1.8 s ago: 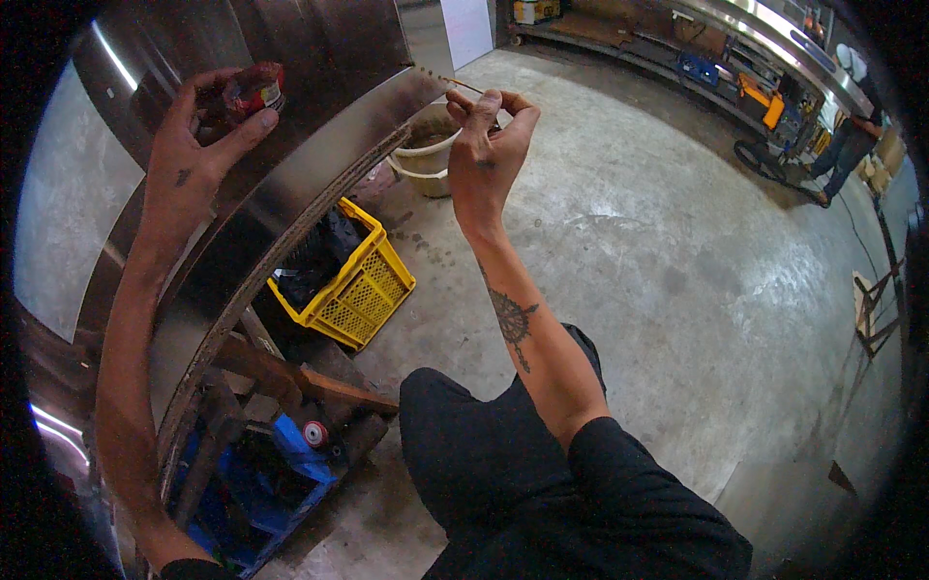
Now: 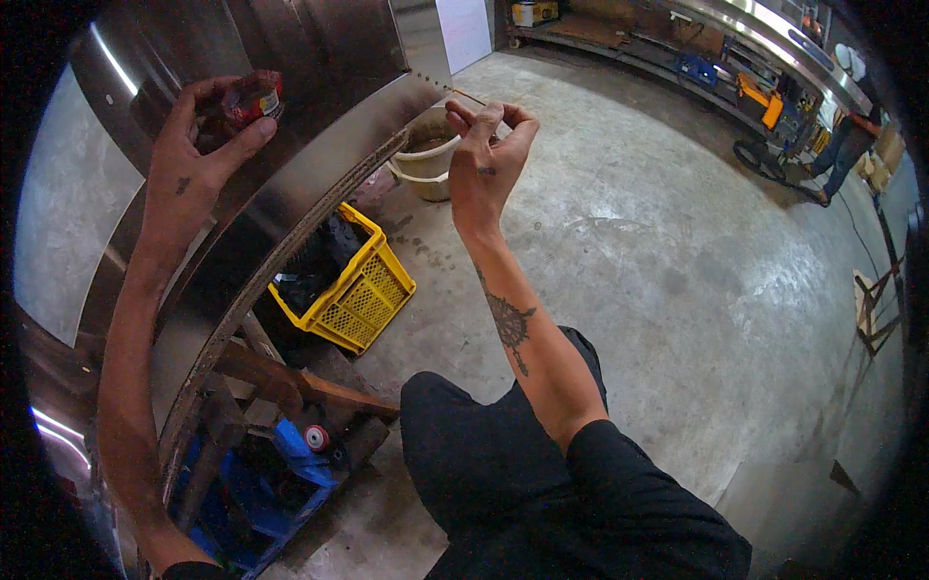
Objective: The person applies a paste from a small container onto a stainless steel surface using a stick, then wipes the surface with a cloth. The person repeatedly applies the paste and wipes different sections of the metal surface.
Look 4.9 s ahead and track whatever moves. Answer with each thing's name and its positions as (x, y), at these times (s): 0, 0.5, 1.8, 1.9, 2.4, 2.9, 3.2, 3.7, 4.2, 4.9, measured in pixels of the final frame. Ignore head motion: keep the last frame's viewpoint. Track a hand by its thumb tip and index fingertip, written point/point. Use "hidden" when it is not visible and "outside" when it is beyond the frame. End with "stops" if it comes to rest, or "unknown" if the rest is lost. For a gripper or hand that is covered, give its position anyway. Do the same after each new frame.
small clear paste container with red label: (251, 99) (249, 97) (106, 207) (44, 316) hidden hidden hidden hidden hidden hidden
thin wooden stick: (467, 96) (467, 93) (425, 245) (421, 261) hidden hidden hidden hidden hidden hidden
left hand: (264, 125)/(242, 86) (263, 121)/(240, 85) (137, 212)/(84, 200) unknown
right hand: (495, 102)/(491, 105) (493, 99)/(492, 103) (497, 240)/(500, 245) (425, 238)/(433, 241) unknown

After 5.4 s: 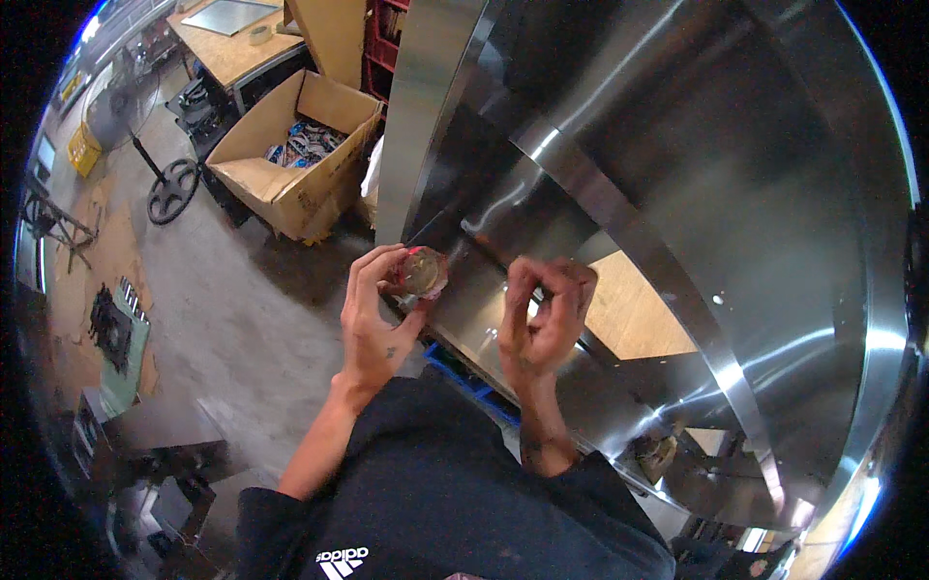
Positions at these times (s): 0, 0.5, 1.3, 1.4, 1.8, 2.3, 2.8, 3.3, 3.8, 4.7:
small clear paste container with red label: (418, 273) (422, 324) (420, 328) (420, 327) (420, 328) (423, 328) (424, 329) (426, 283) (434, 278) (397, 318)
thin wooden stick: (491, 251) hidden hidden hidden hidden hidden hidden (478, 275) (454, 277) hidden
left hand: (427, 298)/(403, 252) (426, 346)/(403, 307) (427, 349)/(403, 311) (427, 349)/(403, 311) (427, 349)/(404, 311) (427, 350)/(405, 313) (429, 351)/(407, 313) (427, 310)/(409, 264) (432, 304)/(424, 259) (406, 339)/(375, 302)
right hand: (504, 271)/(518, 256) (526, 121)/(528, 112) (523, 122)/(527, 107) (523, 122)/(528, 108) (524, 123)/(527, 108) (525, 123)/(529, 109) (532, 127)/(538, 115) (499, 288)/(504, 277) (465, 298)/(469, 276) (503, 188)/(498, 182)

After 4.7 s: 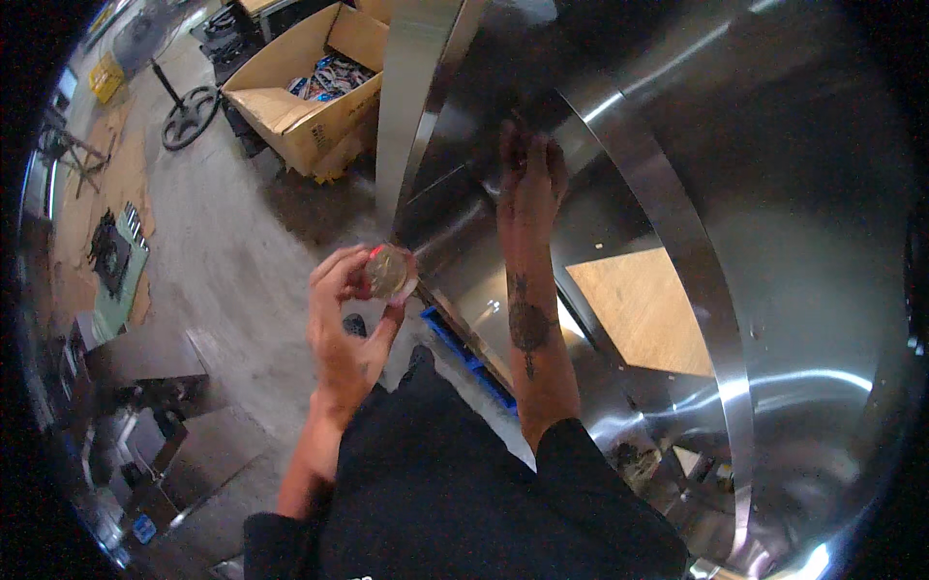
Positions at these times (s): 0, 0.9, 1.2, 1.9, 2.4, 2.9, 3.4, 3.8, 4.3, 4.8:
small clear paste container with red label: (388, 273) (387, 382) (389, 381) (396, 372) (407, 322) (443, 304) (449, 291) (456, 280) (426, 320) (421, 325)
thin wooden stick: hidden hidden hidden hidden (473, 282) (460, 304) (468, 309) (566, 287) hidden hidden
left hand: (396, 298)/(363, 252) (401, 397)/(368, 375) (403, 397)/(370, 375) (405, 389)/(375, 364) (414, 342)/(383, 315) (438, 323)/(430, 290) (440, 313)/(437, 268) (457, 304)/(445, 256) (429, 340)/(414, 296) (423, 347)/(408, 304)
right hand: (534, 143)/(529, 136) (512, 90)/(520, 72) (514, 88)/(520, 73) (506, 104)/(519, 85) (501, 289)/(504, 276) (473, 322)/(474, 301) (484, 318)/(490, 310) (578, 295)/(591, 295) (638, 205)/(677, 204) (659, 200)/(673, 201)

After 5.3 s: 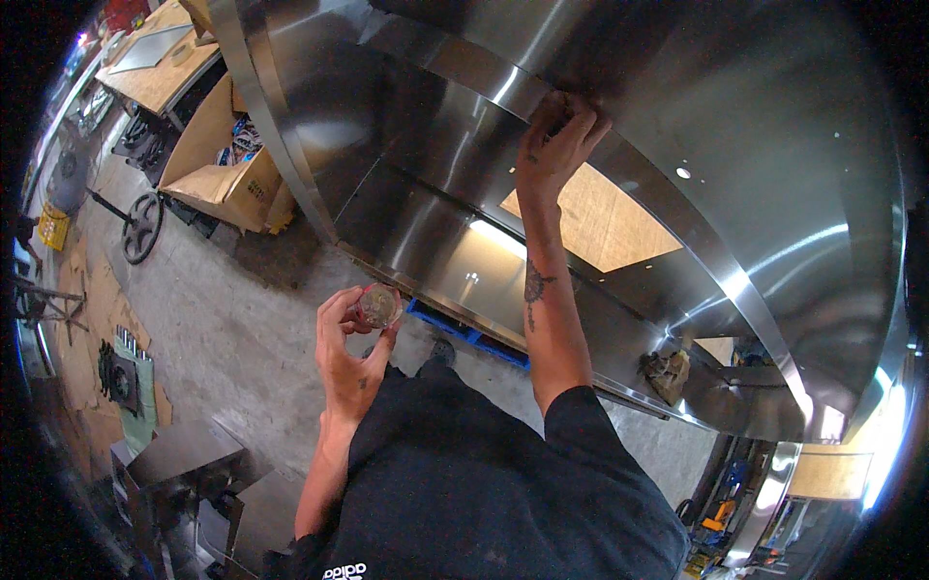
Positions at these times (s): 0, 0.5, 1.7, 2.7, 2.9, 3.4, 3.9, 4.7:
small clear paste container with red label: (379, 306) (378, 304) (397, 291) (479, 285) (476, 287) (474, 294) (477, 294) (510, 293)
left hand: (390, 326)/(358, 290) (391, 326)/(359, 290) (398, 313)/(377, 275) (487, 302)/(467, 266) (485, 306)/(458, 271) (483, 311)/(460, 277) (486, 311)/(463, 277) (507, 311)/(500, 274)
right hand: (554, 110)/(565, 99) (556, 102)/(566, 95) (430, 299)/(428, 280) (651, 191)/(659, 189) (634, 176)/(647, 173) (622, 166)/(637, 164) (625, 165)/(637, 162) (575, 298)/(581, 292)

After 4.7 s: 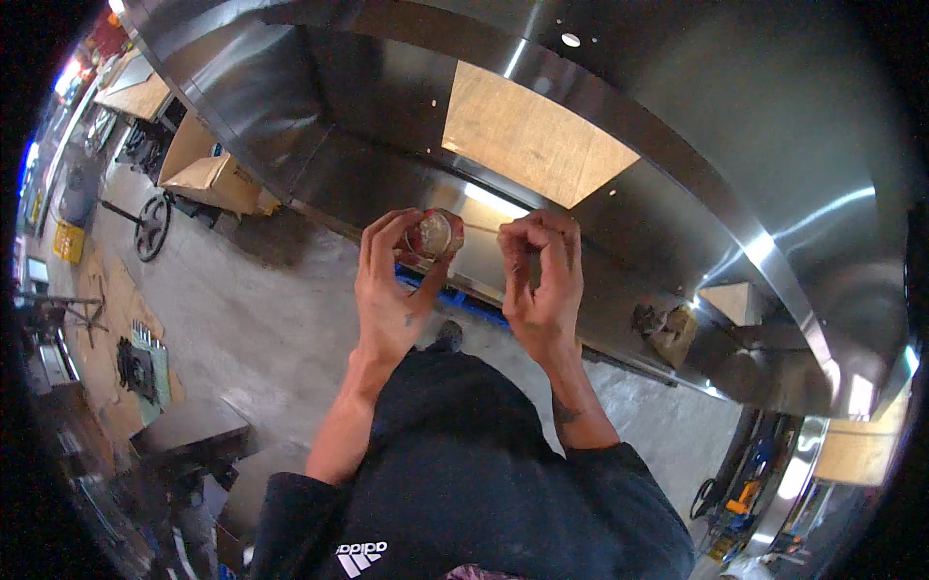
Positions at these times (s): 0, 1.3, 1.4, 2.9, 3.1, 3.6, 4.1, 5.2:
small clear paste container with red label: (434, 235) (606, 293) (608, 293) (709, 366) (707, 364) (708, 362) (723, 361) (758, 357)
thin wooden stick: (483, 228) hidden hidden (809, 309) (808, 308) (808, 309) (798, 326) hidden
left hand: (439, 258)/(415, 213) (615, 314)/(596, 273) (616, 315)/(598, 274) (710, 379)/(708, 354) (709, 377)/(706, 351) (709, 374)/(708, 350) (722, 370)/(726, 347) (753, 369)/(763, 348)
right hand: (509, 237)/(512, 227) (748, 297)/(748, 293) (749, 297)/(750, 294) (807, 318)/(809, 319) (806, 316)/(809, 317) (806, 316)/(809, 317) (796, 334)/(798, 333) (791, 370)/(796, 370)

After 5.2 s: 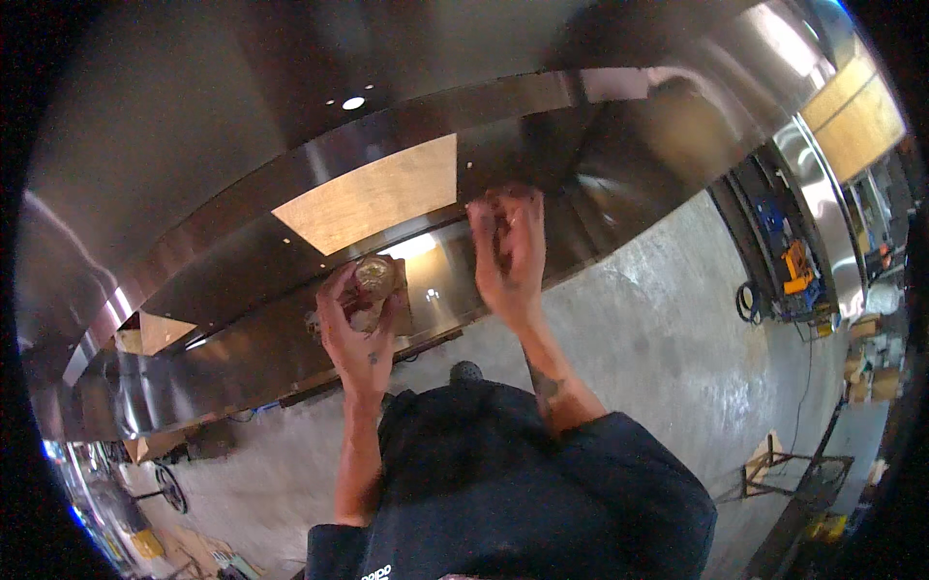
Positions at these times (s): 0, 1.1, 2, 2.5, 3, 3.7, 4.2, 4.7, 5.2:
small clear paste container with red label: (372, 280) (375, 298) (383, 264) (418, 255) (397, 259) (381, 290) (381, 292) (383, 292) (389, 288)
thin wooden stick: hidden (548, 79) hidden hidden (530, 165) hidden hidden hidden hidden
left hand: (392, 296)/(353, 268) (400, 313)/(355, 287) (403, 283)/(365, 248) (419, 280)/(402, 237) (417, 277)/(379, 247) (402, 303)/(362, 275) (402, 305)/(363, 277) (403, 306)/(363, 278) (411, 303)/(369, 274)
right hand: (478, 215)/(485, 206) (566, 85)/(571, 88) (483, 200)/(492, 191) (456, 267)/(447, 249) (546, 183)/(564, 172) (643, 83)/(648, 89) (647, 79)/(652, 85) (644, 81)/(650, 85) (638, 90)/(654, 91)

